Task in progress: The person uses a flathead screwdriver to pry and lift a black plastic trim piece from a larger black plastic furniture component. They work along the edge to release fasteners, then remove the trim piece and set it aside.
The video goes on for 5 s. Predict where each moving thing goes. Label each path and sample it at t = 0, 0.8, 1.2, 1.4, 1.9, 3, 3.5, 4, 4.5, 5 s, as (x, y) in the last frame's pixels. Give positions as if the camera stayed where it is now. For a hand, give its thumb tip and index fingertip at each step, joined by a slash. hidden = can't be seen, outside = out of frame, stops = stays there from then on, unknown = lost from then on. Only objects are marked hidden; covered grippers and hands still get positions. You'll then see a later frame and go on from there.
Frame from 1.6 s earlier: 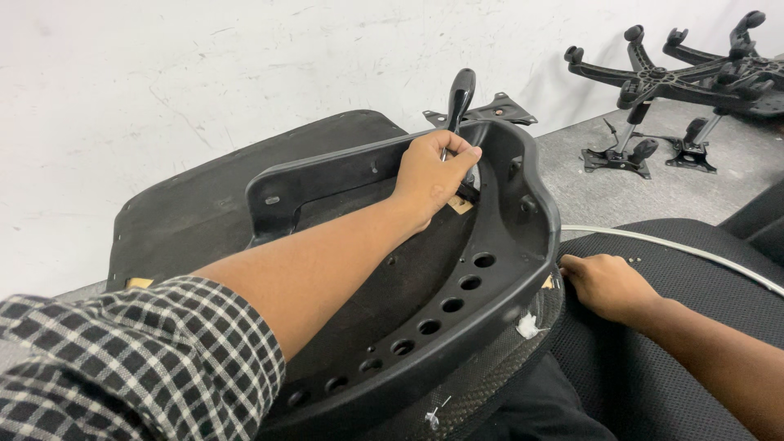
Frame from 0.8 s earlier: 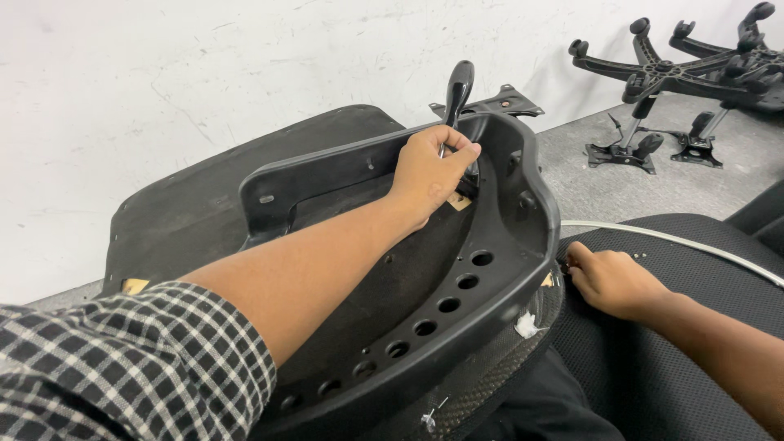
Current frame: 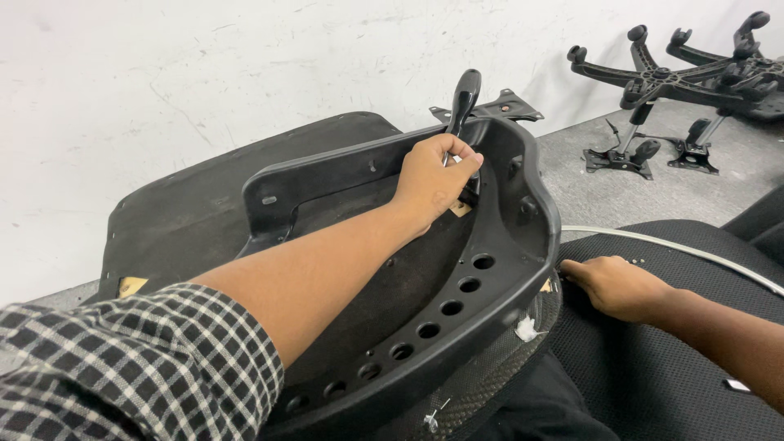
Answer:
black-handled screwdriver: (458, 120) (458, 120) (460, 119) (460, 120) (458, 120) (441, 110) (382, 149) (383, 193) (397, 203) (401, 205)
left hand: (479, 159)/(469, 166) (478, 158)/(469, 169) (480, 161)/(471, 169) (480, 155)/(471, 168) (479, 145)/(471, 170) (469, 155)/(445, 149) (365, 201)/(360, 188) (335, 230)/(333, 195) (318, 196)/(284, 139) (316, 197)/(308, 178)
right hand: (579, 279)/(558, 260) (575, 275)/(576, 268) (573, 274)/(569, 261) (574, 275)/(567, 259) (572, 274)/(565, 257) (520, 97)/(523, 90) (426, 136)/(415, 106) (438, 208)/(420, 180) (448, 200)/(427, 174) (447, 209)/(433, 187)

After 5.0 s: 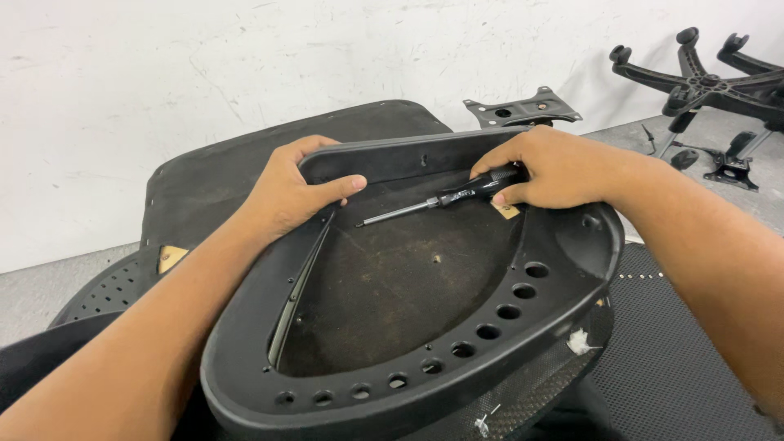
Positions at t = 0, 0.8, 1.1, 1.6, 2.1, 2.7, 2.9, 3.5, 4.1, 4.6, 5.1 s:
black-handled screwdriver: (443, 200) (433, 189) (415, 182) (413, 189) (405, 196) (413, 203) (414, 202) (411, 200) (409, 208) (400, 209) (417, 180)
black plastic armrest frame with holes: (511, 327) (472, 360) (455, 350) (464, 354) (469, 360) (477, 362) (482, 362) (477, 356) (473, 348) (462, 341) (449, 328)
left hand: (361, 184)/(351, 164) (352, 176)/(347, 176) (341, 184)/(336, 184) (320, 189)/(317, 188) (333, 204)/(323, 186) (336, 210)/(327, 200) (334, 202)/(327, 194) (332, 197)/(322, 200) (328, 208)/(319, 198) (311, 201)/(307, 194) (268, 212)/(273, 204)
right hand: (493, 208)/(478, 184) (480, 192)/(454, 167) (455, 187)/(441, 169) (454, 197)/(440, 180) (449, 207)/(435, 186) (454, 216)/(434, 190) (455, 215)/(434, 192) (454, 214)/(432, 190) (452, 226)/(421, 198) (441, 230)/(430, 207) (451, 188)/(443, 162)

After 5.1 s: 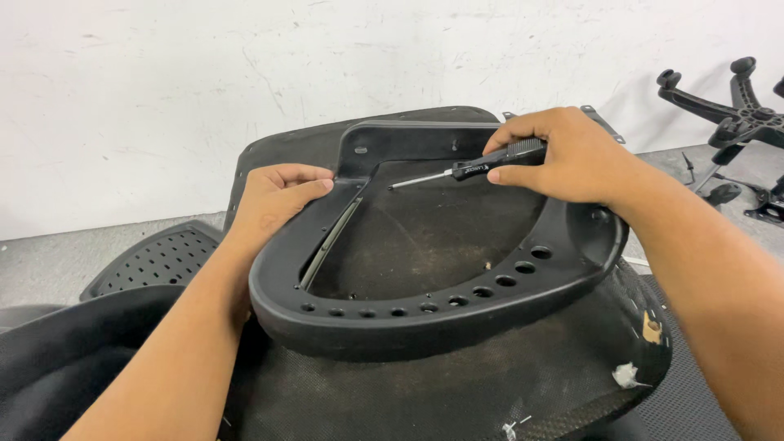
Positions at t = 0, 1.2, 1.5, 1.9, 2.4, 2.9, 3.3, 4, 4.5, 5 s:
black-handled screwdriver: (466, 169) (439, 210) (387, 188) stops
black plastic armrest frame with holes: (486, 306) (486, 307) (486, 302) (477, 297) (454, 269) (447, 237) (420, 215) (413, 208) (413, 201) (416, 210)
curved silver-gray trim strip: (317, 262) (317, 262) (317, 262) (317, 262) (317, 262) (348, 292) (366, 282) (379, 319) (373, 318) (391, 286)
left hand: (326, 187)/(329, 181) (253, 191)/(306, 186) (231, 192)/(304, 188) (265, 193)/(309, 190) (238, 197)/(305, 209) (288, 271)/(304, 265) (352, 315)/(349, 281) (366, 353)/(309, 352) (338, 343)/(256, 345) (356, 278)/(282, 286)
right hand: (498, 179)/(492, 154) (487, 232)/(459, 198) (464, 230)/(454, 218) (452, 334)/(477, 298) (448, 317)/(475, 267) (451, 281)/(455, 231) (424, 264)/(443, 219) (412, 253)/(429, 215) (411, 248)/(421, 211) (396, 258)/(399, 205)

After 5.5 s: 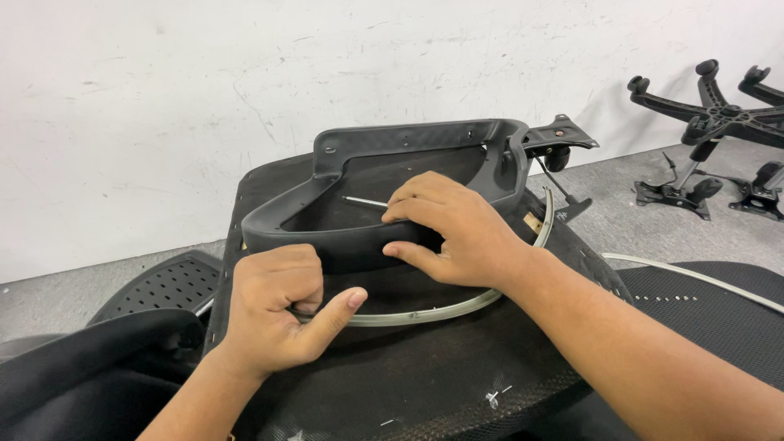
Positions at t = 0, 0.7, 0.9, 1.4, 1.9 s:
curved silver-gray trim strip: (394, 318) (380, 323) (380, 323) (383, 322) (373, 286)
left hand: (359, 293)/(294, 321) (311, 274)/(278, 320) (320, 288)/(291, 312) (283, 340)/(291, 310) (233, 276)/(272, 297)
right hand: (385, 253)/(388, 220) (409, 357)/(442, 319) (407, 335)/(455, 315) (418, 324)/(467, 307) (426, 294)/(463, 285)

